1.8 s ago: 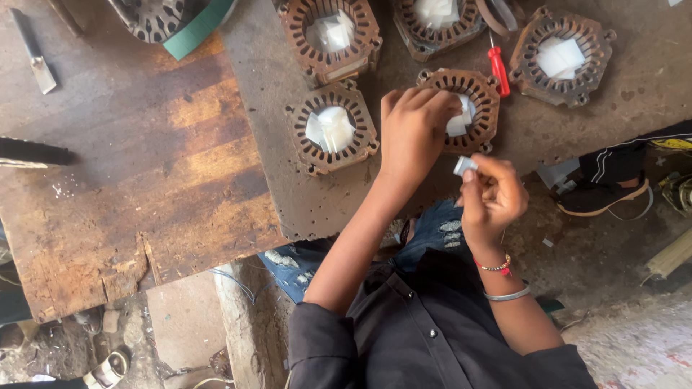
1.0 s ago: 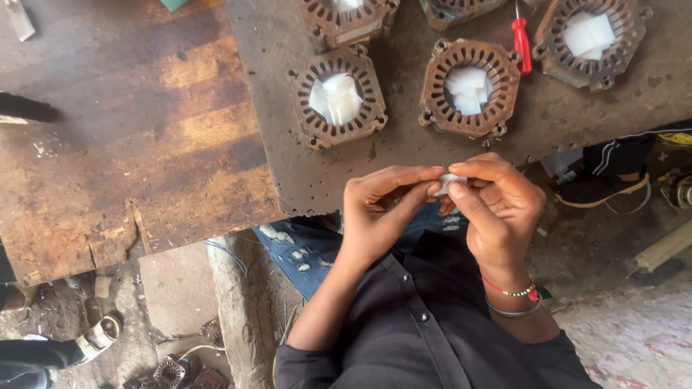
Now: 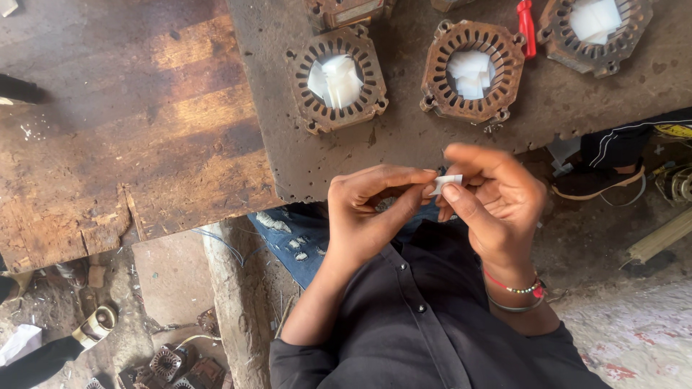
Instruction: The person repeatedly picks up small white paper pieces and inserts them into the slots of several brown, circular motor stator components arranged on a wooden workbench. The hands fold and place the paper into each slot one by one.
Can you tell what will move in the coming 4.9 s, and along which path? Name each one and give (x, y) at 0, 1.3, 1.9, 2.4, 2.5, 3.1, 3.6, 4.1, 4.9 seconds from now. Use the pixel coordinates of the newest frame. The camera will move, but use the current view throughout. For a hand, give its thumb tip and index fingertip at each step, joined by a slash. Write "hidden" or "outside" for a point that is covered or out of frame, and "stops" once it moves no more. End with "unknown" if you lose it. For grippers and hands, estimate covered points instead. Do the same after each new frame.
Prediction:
small folded white strip: (451, 180) (436, 171) (437, 147) (441, 144) (442, 146) (446, 153) (430, 165) (428, 170) (433, 186)
white paper piece: (440, 186) (425, 177) hidden hidden hidden hidden hidden hidden hidden
white paper piece: hidden hidden hidden hidden hidden (450, 112) (425, 170) (422, 177) (427, 189)
left hand: (422, 190)/(427, 172) (417, 187)/(417, 167) (324, 60)/(333, 59) (402, 80)/(428, 56) (445, 84)/(457, 67) (438, 118)/(444, 103) (417, 174)/(418, 150) (412, 180)/(418, 162) (405, 193)/(406, 179)
right hand: (453, 187)/(456, 157) (437, 172)/(434, 167) (447, 145)/(445, 134) (449, 132)/(449, 120) (450, 134)/(450, 124) (456, 159)/(458, 150) (435, 167)/(436, 157) (434, 168)/(435, 160) (458, 196)/(432, 182)

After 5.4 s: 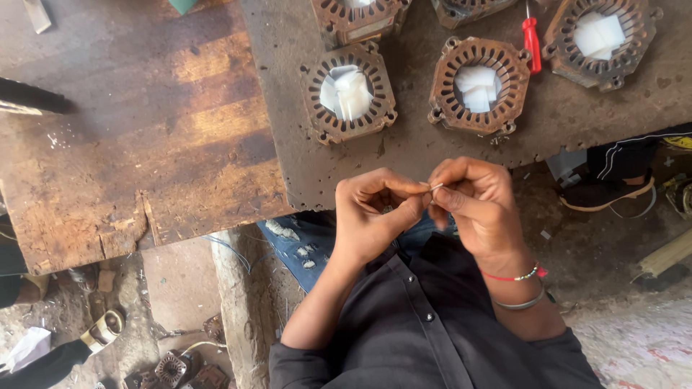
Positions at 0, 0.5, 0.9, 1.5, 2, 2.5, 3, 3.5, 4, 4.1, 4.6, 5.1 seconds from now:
small folded white strip: (437, 187) (440, 146) (444, 146) (444, 146) (449, 150) (447, 150) (456, 157) (441, 172) (436, 188) (435, 190) (435, 191) (431, 176)
white paper piece: (429, 190) (336, 57) (345, 69) stops
white paper piece: hidden hidden hidden hidden hidden hidden (458, 147) (436, 177) (431, 190) (430, 192) (428, 192) (423, 177)
left hand: (424, 198)/(424, 191) (322, 60)/(326, 58) (329, 72)/(333, 70) (325, 77)/(341, 70) (463, 92)/(477, 81) (462, 82)/(472, 77) (444, 151)/(448, 134) (424, 181)/(427, 165) (420, 190)/(427, 167) (421, 197)/(426, 177) (413, 195)/(412, 181) (412, 189)/(413, 169)
right hand: (440, 189)/(437, 187) (451, 149)/(453, 144) (452, 143)/(457, 137) (447, 136)/(454, 132) (451, 138)/(456, 136) (456, 141)/(460, 138) (465, 158)/(469, 152) (448, 170)/(446, 159) (449, 185)/(447, 177) (445, 187)/(446, 179) (459, 184)/(437, 186) (434, 191)/(432, 171)

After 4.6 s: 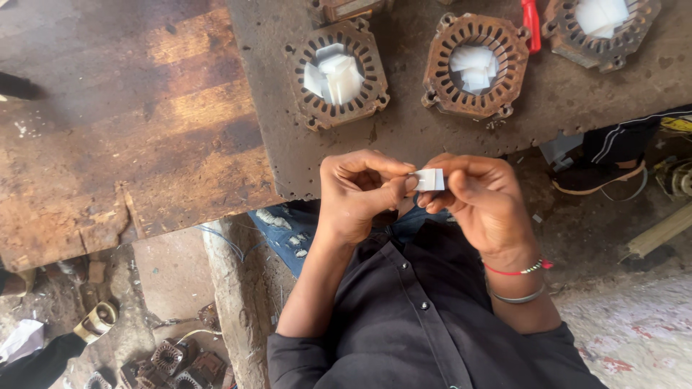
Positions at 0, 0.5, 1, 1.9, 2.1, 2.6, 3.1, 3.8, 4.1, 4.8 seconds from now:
small folded white strip: (431, 179) (427, 163) (450, 130) (453, 136) (457, 135) (484, 124) (458, 149) (443, 172) (444, 174) (438, 190)
white paper piece: (424, 180) (418, 164) hidden hidden hidden hidden hidden hidden hidden hidden
white paper piece: hidden hidden hidden hidden hidden (466, 124) (436, 139) (437, 175) (438, 178) (434, 193)
left hand: (408, 184)/(407, 169) (407, 177)/(407, 155) (326, 61)/(352, 56) (462, 70)/(488, 53) (455, 78)/(492, 45) (448, 124)/(454, 100) (420, 145)/(419, 129) (421, 180)/(426, 165) (421, 183)/(425, 167) (422, 200)/(426, 169)
right hand: (457, 172)/(434, 174) (430, 179)/(428, 157) (452, 131)/(456, 124) (456, 128)/(459, 122) (460, 129)/(463, 122) (483, 131)/(492, 124) (472, 155)/(477, 151) (449, 172)/(454, 158) (452, 171)/(453, 159) (447, 182)/(450, 180)

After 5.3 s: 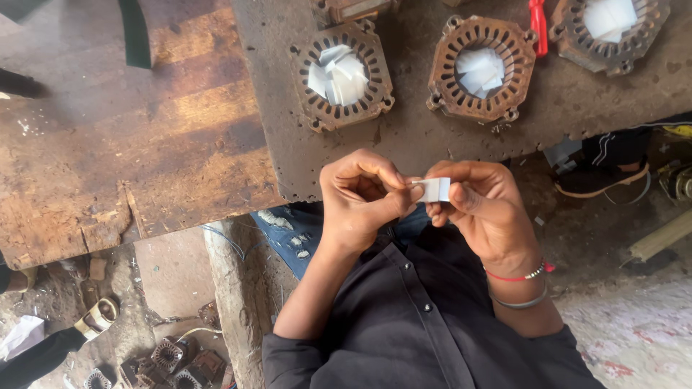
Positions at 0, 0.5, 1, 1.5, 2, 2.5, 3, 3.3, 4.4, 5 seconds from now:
small folded white strip: (437, 190) (427, 157) (440, 135) (439, 135) (472, 145) (461, 160) (458, 169) (456, 169) (442, 173) (455, 131)
white paper piece: (428, 190) (415, 164) hidden hidden hidden hidden hidden hidden hidden hidden
white paper piece: hidden hidden hidden hidden (466, 77) (460, 154) (446, 174) (443, 176) (434, 175) hidden
left hand: (414, 193)/(394, 186) (401, 177)/(402, 156) (329, 68)/(362, 57) (440, 86)/(457, 71) (457, 91)/(468, 71) (438, 171)/(446, 151) (433, 177)/(439, 156) (429, 179)/(436, 160) (420, 184)/(423, 163) (338, 71)/(364, 61)
right hand: (457, 186)/(434, 181) (430, 161)/(437, 152) (447, 135)/(451, 131) (446, 132)/(450, 130) (474, 147)/(476, 147) (463, 165)/(473, 160) (462, 174)/(463, 163) (457, 175)/(458, 155) (450, 182)/(442, 168) (458, 130)/(463, 124)

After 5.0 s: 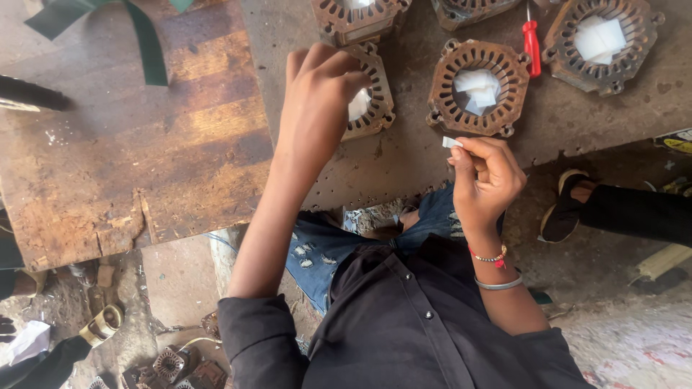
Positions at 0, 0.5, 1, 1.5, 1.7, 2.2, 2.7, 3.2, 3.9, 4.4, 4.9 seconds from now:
small folded white strip: (451, 143) (452, 146) (450, 149) (462, 156) (452, 170) (446, 177) (437, 195) (434, 196) (459, 139) (456, 145) (456, 148)
white paper piece: hidden hidden hidden (453, 162) (442, 175) (439, 183) (433, 196) (427, 196) (374, 96) hidden hidden
left hand: (343, 88)/(366, 79) (452, 104)/(460, 95) (463, 84)/(475, 73) (439, 170)/(446, 148) (432, 179)/(436, 159) (428, 184)/(430, 166) (423, 205)/(427, 184) (412, 200)/(411, 185) (355, 109)/(363, 108) (323, 96)/(355, 79) (459, 92)/(468, 85)
right hand: (454, 142)/(459, 137) (457, 142)/(462, 138) (455, 147)/(460, 143) (463, 166)/(476, 149) (452, 176)/(456, 160) (449, 178)/(450, 172) (446, 190)/(450, 184) (453, 191)/(434, 184) (464, 139)/(466, 136) (460, 141)/(464, 134) (459, 137)/(464, 133)

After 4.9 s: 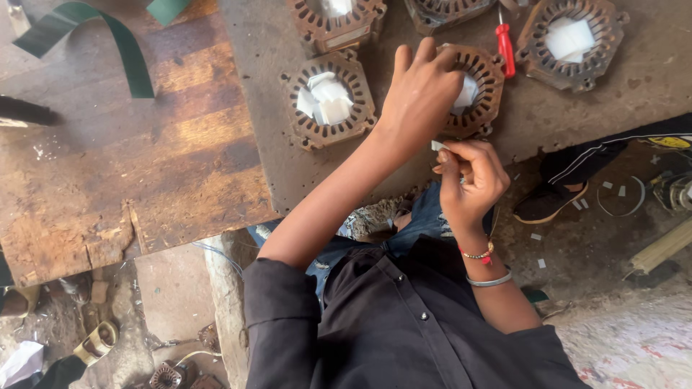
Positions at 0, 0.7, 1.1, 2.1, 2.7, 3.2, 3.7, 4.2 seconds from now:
small folded white strip: (438, 146) (439, 146) (447, 162) (415, 198) (417, 187) (435, 146) stops
white paper piece: hidden (449, 90) (431, 168) (411, 201) (410, 189) (366, 103) hidden hidden
left hand: (441, 93)/(449, 85) (421, 106)/(454, 77) (422, 171)/(426, 149) (405, 207)/(406, 188) (402, 199)/(402, 185) (348, 122)/(354, 114) (349, 85)/(368, 59) (441, 95)/(448, 87)
right hand: (440, 136)/(445, 131) (446, 145)/(449, 141) (442, 167)/(450, 150) (424, 195)/(424, 192) (421, 190)/(416, 187) (440, 147)/(441, 139) (435, 145)/(439, 140) (434, 147)/(437, 141)

